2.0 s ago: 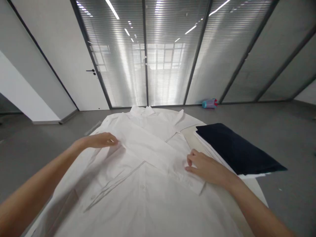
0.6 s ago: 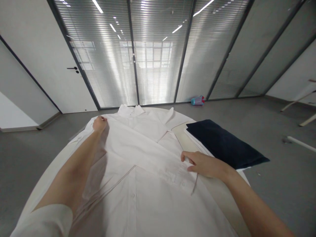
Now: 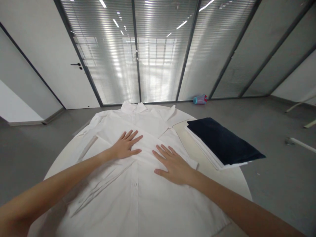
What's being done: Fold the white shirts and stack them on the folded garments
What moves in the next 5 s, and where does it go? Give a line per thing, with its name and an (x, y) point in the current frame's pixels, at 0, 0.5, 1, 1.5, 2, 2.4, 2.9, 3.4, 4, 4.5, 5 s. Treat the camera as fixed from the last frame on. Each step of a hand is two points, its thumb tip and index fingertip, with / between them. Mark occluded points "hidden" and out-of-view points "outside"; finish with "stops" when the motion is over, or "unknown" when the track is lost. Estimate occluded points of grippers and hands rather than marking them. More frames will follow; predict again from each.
white long-sleeved button-up shirt: (139, 157) (139, 160) (139, 159) (138, 160) (140, 160) (141, 161) (142, 162) (141, 164) stops
left hand: (141, 151)/(143, 136) (144, 145)/(145, 135) (148, 145)/(150, 133) (139, 134)/(137, 125) unknown
right hand: (155, 173)/(153, 152) (160, 176)/(157, 154) (160, 177)/(157, 155) (160, 178)/(158, 156) (164, 184)/(160, 160) (165, 185)/(159, 160) (149, 124)/(147, 122) (143, 119)/(145, 119) (147, 116)/(144, 117) (148, 116)/(148, 115) (142, 117)/(141, 114)

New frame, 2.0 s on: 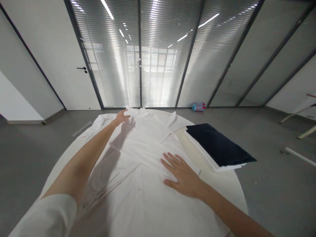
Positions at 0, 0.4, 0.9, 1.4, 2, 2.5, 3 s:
right hand: (164, 183)/(160, 161) (165, 183)/(160, 160) (151, 127)/(149, 125) (145, 122)/(146, 123) (149, 120)/(146, 120) (150, 119)/(149, 119) (144, 120)/(143, 118)

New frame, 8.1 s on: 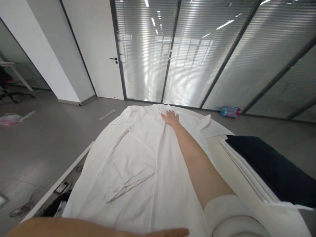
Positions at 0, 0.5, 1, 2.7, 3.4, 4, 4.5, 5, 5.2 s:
white long-sleeved button-up shirt: (151, 172) (148, 174) (146, 179) (162, 169) (160, 162) (164, 166) (169, 174) (168, 176) (169, 178)
right hand: (162, 114)/(167, 112) (130, 120)/(133, 119) (137, 115)/(139, 108) (156, 113)/(155, 106) (148, 115)/(155, 109) (144, 116)/(147, 112) (177, 124)/(179, 126) (178, 134)/(179, 128) (181, 162)/(175, 156)

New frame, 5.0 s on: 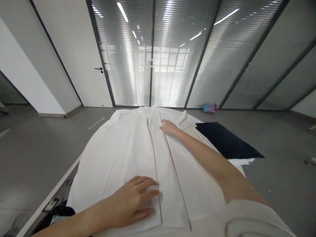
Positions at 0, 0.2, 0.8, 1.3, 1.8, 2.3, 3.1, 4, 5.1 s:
white long-sleeved button-up shirt: (153, 159) (152, 159) (154, 164) (154, 169) (154, 164) (153, 143) (154, 161) (151, 141) (151, 141)
left hand: (151, 211)/(161, 193) (146, 221)/(161, 197) outside/(177, 235) (111, 209)/(137, 209) (120, 235)/(141, 229) (137, 137)/(134, 146) (122, 188)/(144, 180) (136, 148)/(133, 159) (139, 142)/(136, 139)
right hand: (161, 128)/(161, 123) (162, 148)/(158, 144) (198, 230)/(179, 224) (195, 234)/(185, 223) (201, 227)/(188, 224) (174, 132)/(174, 140) (181, 179)/(171, 174) (173, 150)/(176, 158) (169, 144)/(169, 148)

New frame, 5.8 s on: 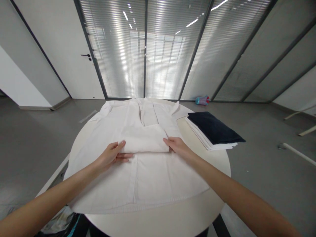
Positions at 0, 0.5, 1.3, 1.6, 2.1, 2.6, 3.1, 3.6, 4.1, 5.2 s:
left hand: (129, 142)/(128, 145) (126, 148)/(125, 151) (127, 138)/(122, 127) (129, 137)/(126, 125) (127, 135)/(125, 124) (128, 130)/(126, 122) (144, 146)/(146, 135) (139, 139)/(143, 131) (141, 142)/(142, 132) (151, 120)/(146, 113)
right hand: (162, 137)/(166, 145) (164, 143)/(166, 147) (161, 133)/(163, 131) (160, 134)/(160, 127) (160, 129)/(159, 125) (159, 127)/(157, 125) (158, 126)/(156, 123) (142, 141)/(144, 132) (147, 141)/(152, 132) (150, 110)/(150, 108)

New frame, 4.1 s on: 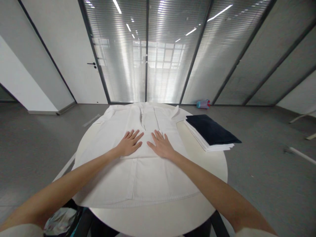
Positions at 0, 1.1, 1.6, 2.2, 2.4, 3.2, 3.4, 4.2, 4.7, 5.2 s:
left hand: (141, 143)/(143, 133) (152, 123)/(147, 116) (135, 109)/(132, 108) unknown
right hand: (147, 142)/(152, 133) (151, 113)/(151, 112) (153, 114)/(154, 111) (152, 110)/(152, 107) (152, 111)/(153, 109) (153, 122)/(153, 119) (153, 122)/(153, 121) (163, 141)/(163, 139) (161, 146)/(162, 141) (162, 147)/(163, 140)

